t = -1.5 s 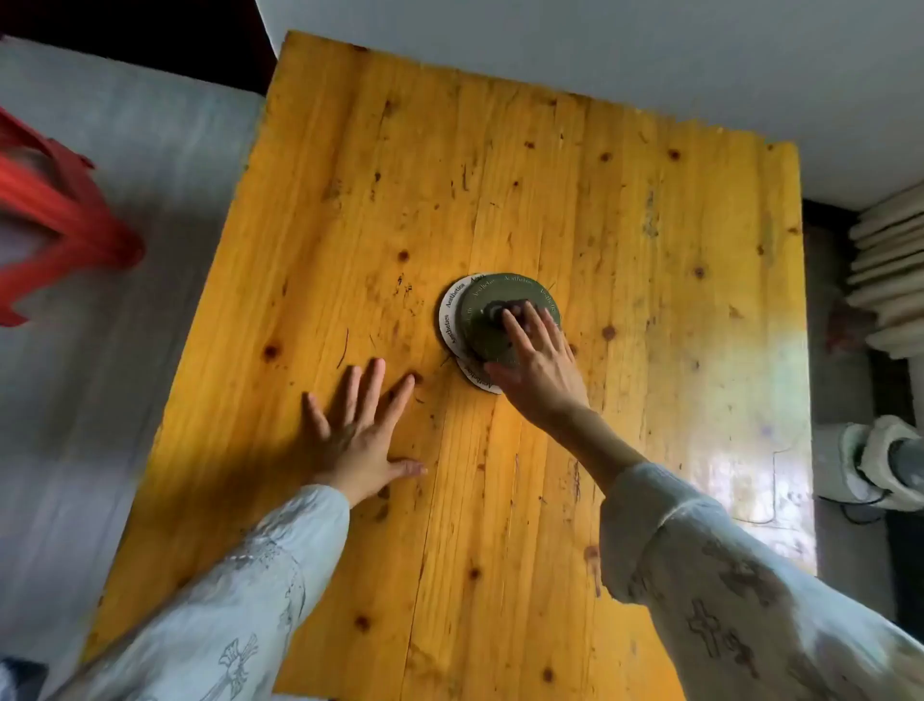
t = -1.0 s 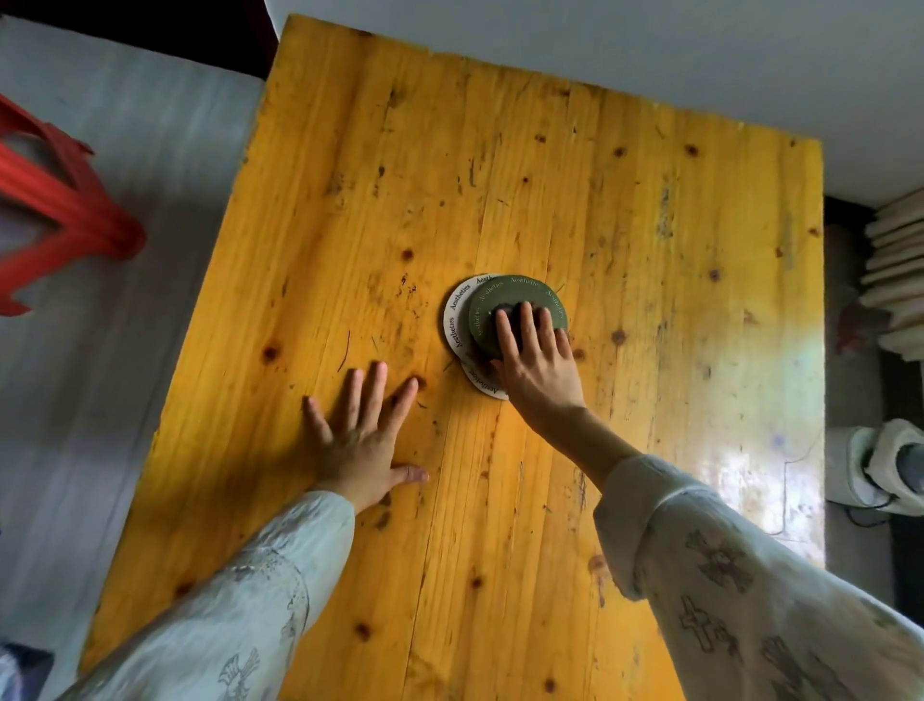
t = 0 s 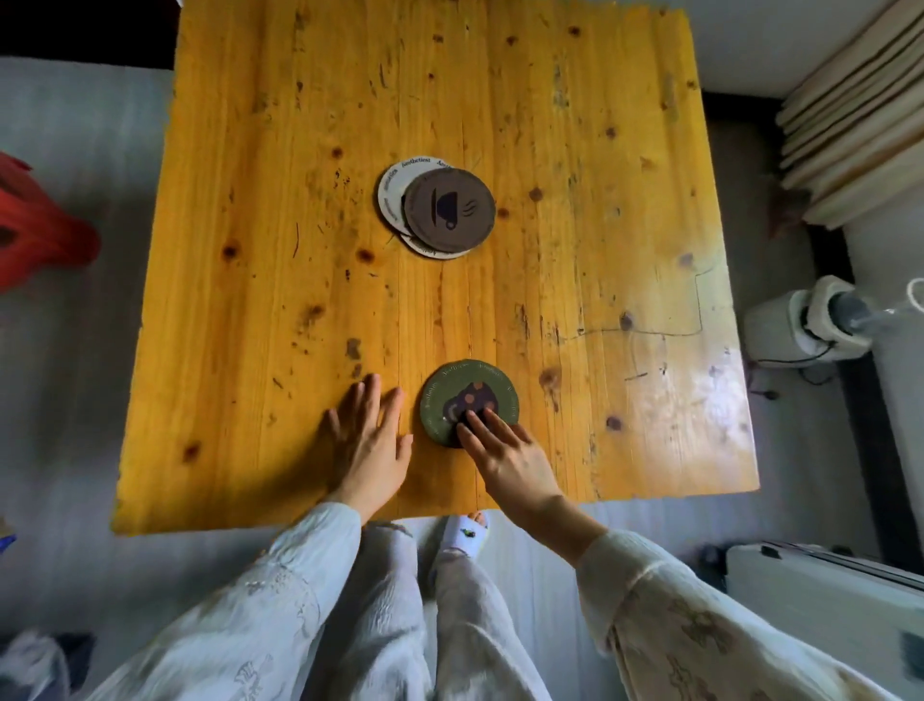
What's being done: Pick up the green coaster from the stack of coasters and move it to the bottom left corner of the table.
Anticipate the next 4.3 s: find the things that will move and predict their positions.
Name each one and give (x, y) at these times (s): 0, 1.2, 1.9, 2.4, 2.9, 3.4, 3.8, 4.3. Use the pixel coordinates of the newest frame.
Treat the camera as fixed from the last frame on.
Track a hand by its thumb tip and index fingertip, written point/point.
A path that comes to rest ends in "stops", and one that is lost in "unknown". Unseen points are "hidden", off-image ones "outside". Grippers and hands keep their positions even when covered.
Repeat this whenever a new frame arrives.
green teapot coaster: (468, 403) (470, 434) (463, 442) (467, 455) stops
left hand: (409, 430)/(399, 381) (409, 432)/(423, 382) (412, 454)/(414, 414) (414, 468)/(430, 424) (416, 472)/(436, 429) (418, 476)/(441, 430) (427, 470)/(432, 431) (580, 478)/(584, 445)
right hand: (483, 463)/(462, 425) (524, 432)/(512, 419) (529, 449)/(507, 434) (533, 482)/(511, 466) (527, 489)/(511, 467) (529, 486)/(515, 460) (528, 482)/(526, 463) (739, 509)/(722, 477)

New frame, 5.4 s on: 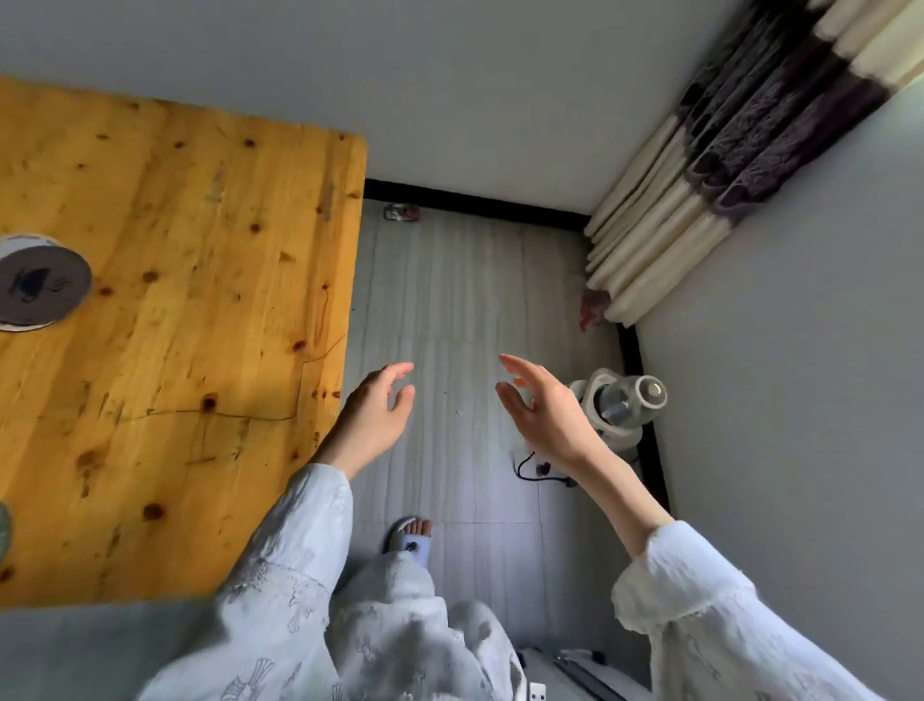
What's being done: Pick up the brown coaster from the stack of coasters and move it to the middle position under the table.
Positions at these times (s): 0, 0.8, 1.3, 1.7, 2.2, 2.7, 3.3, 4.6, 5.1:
brown coffee cup coaster: (39, 285) (39, 285) (39, 285) (39, 285) (32, 284) (114, 295) (238, 316) (271, 314) (288, 314)
left hand: (408, 386)/(411, 364) (328, 313)/(311, 303) (202, 370)/(170, 367) (199, 378)/(89, 385) (196, 386)/(85, 387) (195, 387)/(84, 389) (207, 396)/(152, 378) (272, 344)/(227, 345) (290, 344)/(258, 341)
right hand: (499, 383)/(501, 355) (377, 241)/(354, 227) (227, 279)/(204, 274) (131, 286)/(101, 273) (74, 309)/(22, 292) (170, 296)/(145, 298) (287, 306)/(264, 314) (272, 272)/(281, 283) (283, 273)/(301, 285)

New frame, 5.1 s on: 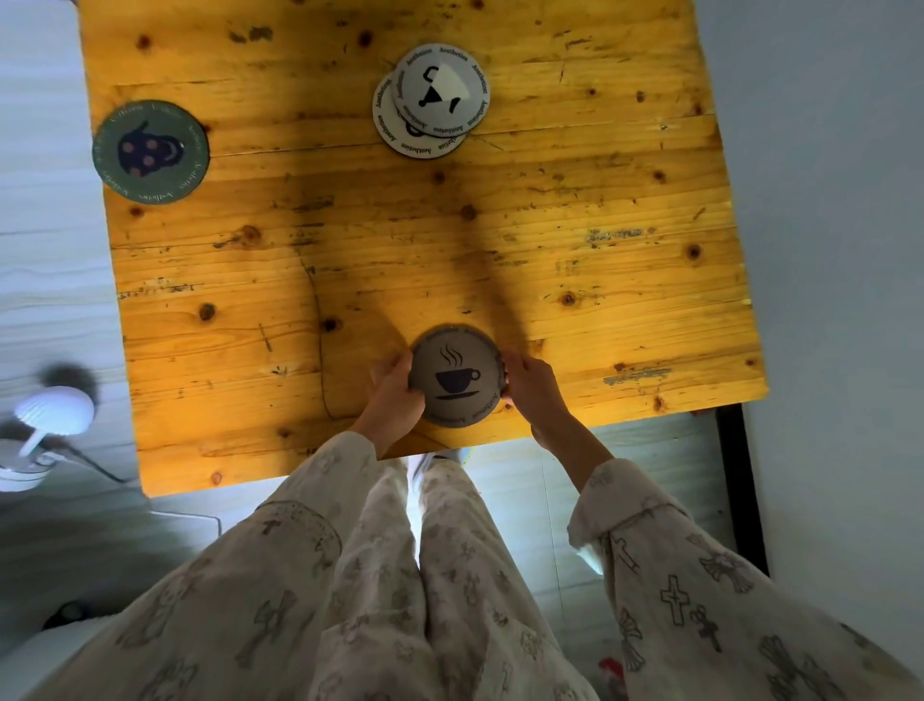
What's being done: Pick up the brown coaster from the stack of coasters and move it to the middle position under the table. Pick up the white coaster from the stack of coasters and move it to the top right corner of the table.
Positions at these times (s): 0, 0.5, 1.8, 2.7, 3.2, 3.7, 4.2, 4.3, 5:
brown coffee cup coaster: (456, 376) (461, 390) (462, 395) (462, 381) stops
white coaster with cream cup: (440, 90) (440, 90) (440, 90) (440, 88) (436, 81) (529, 140) (601, 178) (606, 178) (633, 170)
left hand: (413, 394)/(416, 351) (415, 412)/(422, 368) (413, 379)/(415, 368) (376, 224)/(350, 120) (376, 225)/(350, 121) (420, 210)/(424, 142) (577, 216)/(583, 140) (579, 219)/(583, 139) (618, 226)/(599, 141)
right hand: (508, 357)/(498, 382) (515, 369)/(503, 391) (513, 375)/(496, 364) (422, 128)/(441, 103) (448, 174)/(437, 146) (590, 181)/(569, 153) (655, 217)/(646, 205) (641, 215)/(642, 197) (639, 156)/(644, 123)

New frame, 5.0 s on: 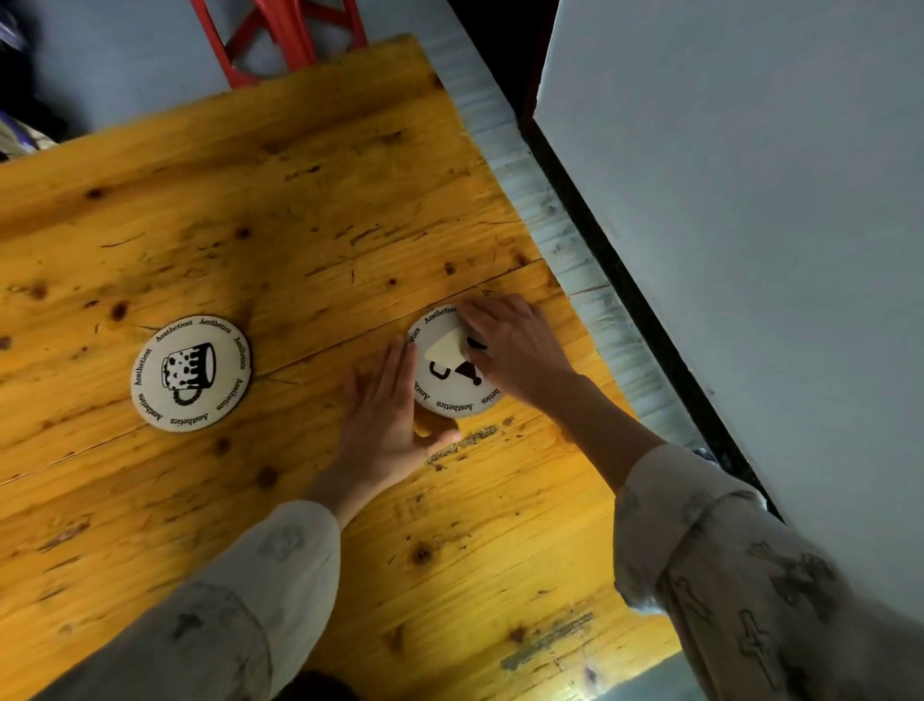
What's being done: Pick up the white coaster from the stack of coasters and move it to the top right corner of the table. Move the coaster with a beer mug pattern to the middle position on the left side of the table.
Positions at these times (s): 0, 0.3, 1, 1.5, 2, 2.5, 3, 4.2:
white coaster with cream cup: (456, 360) (474, 357) (482, 336) (495, 297) (502, 289) stops
left hand: (463, 429)/(408, 337) (444, 395)/(432, 301) (460, 382)/(441, 305) (466, 338)/(460, 279) (470, 328)/(467, 270) (464, 345)/(453, 287) (290, 577)/(274, 516) outside
right hand: (461, 339)/(458, 297) (499, 353)/(515, 313) (501, 387)/(525, 330) (517, 343)/(539, 296) (522, 333)/(545, 287) (527, 368)/(546, 312) (405, 538)/(414, 473) outside

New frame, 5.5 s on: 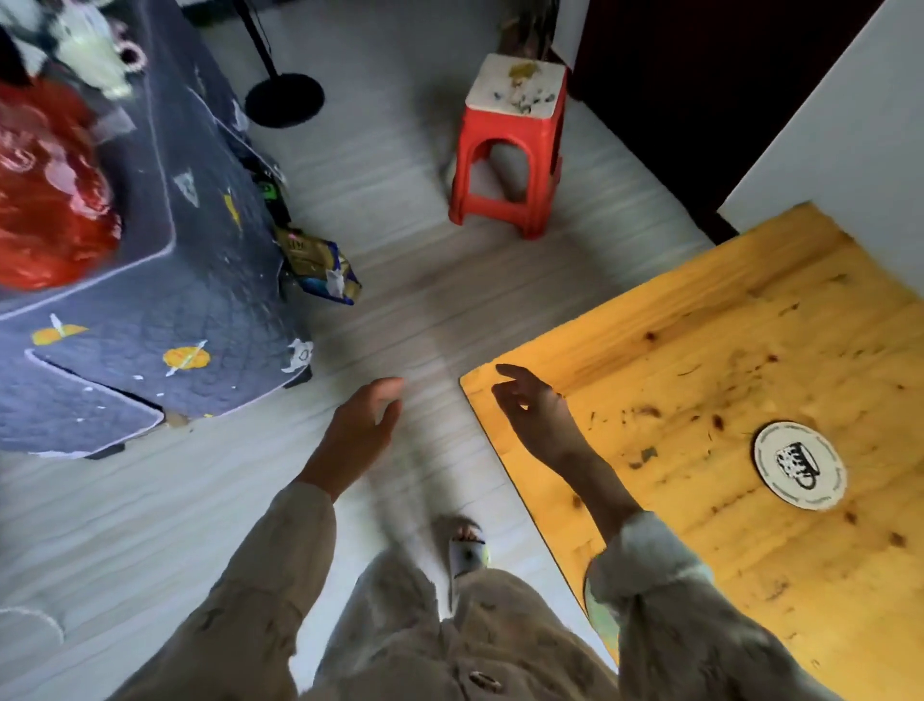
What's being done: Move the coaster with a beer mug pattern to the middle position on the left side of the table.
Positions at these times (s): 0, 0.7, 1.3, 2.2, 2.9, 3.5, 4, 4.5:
beer mug coaster: (798, 464) (798, 464) (798, 464) (793, 460) (709, 376) (679, 342) (681, 322) (691, 299)
left hand: (399, 399)/(401, 379) (484, 193)/(499, 192) (633, 235)/(653, 241) (666, 332)/(733, 321) (673, 325)/(727, 319) (675, 304)/(697, 308) (667, 274)/(690, 279) (674, 264)/(696, 267)
right hand: (497, 388)/(496, 366) (565, 229)/(578, 229) (682, 304)/(693, 316) (794, 430)/(854, 465) (715, 366)/(750, 392) (699, 359)/(693, 373) (699, 341)/(693, 351) (711, 317)/(702, 327)

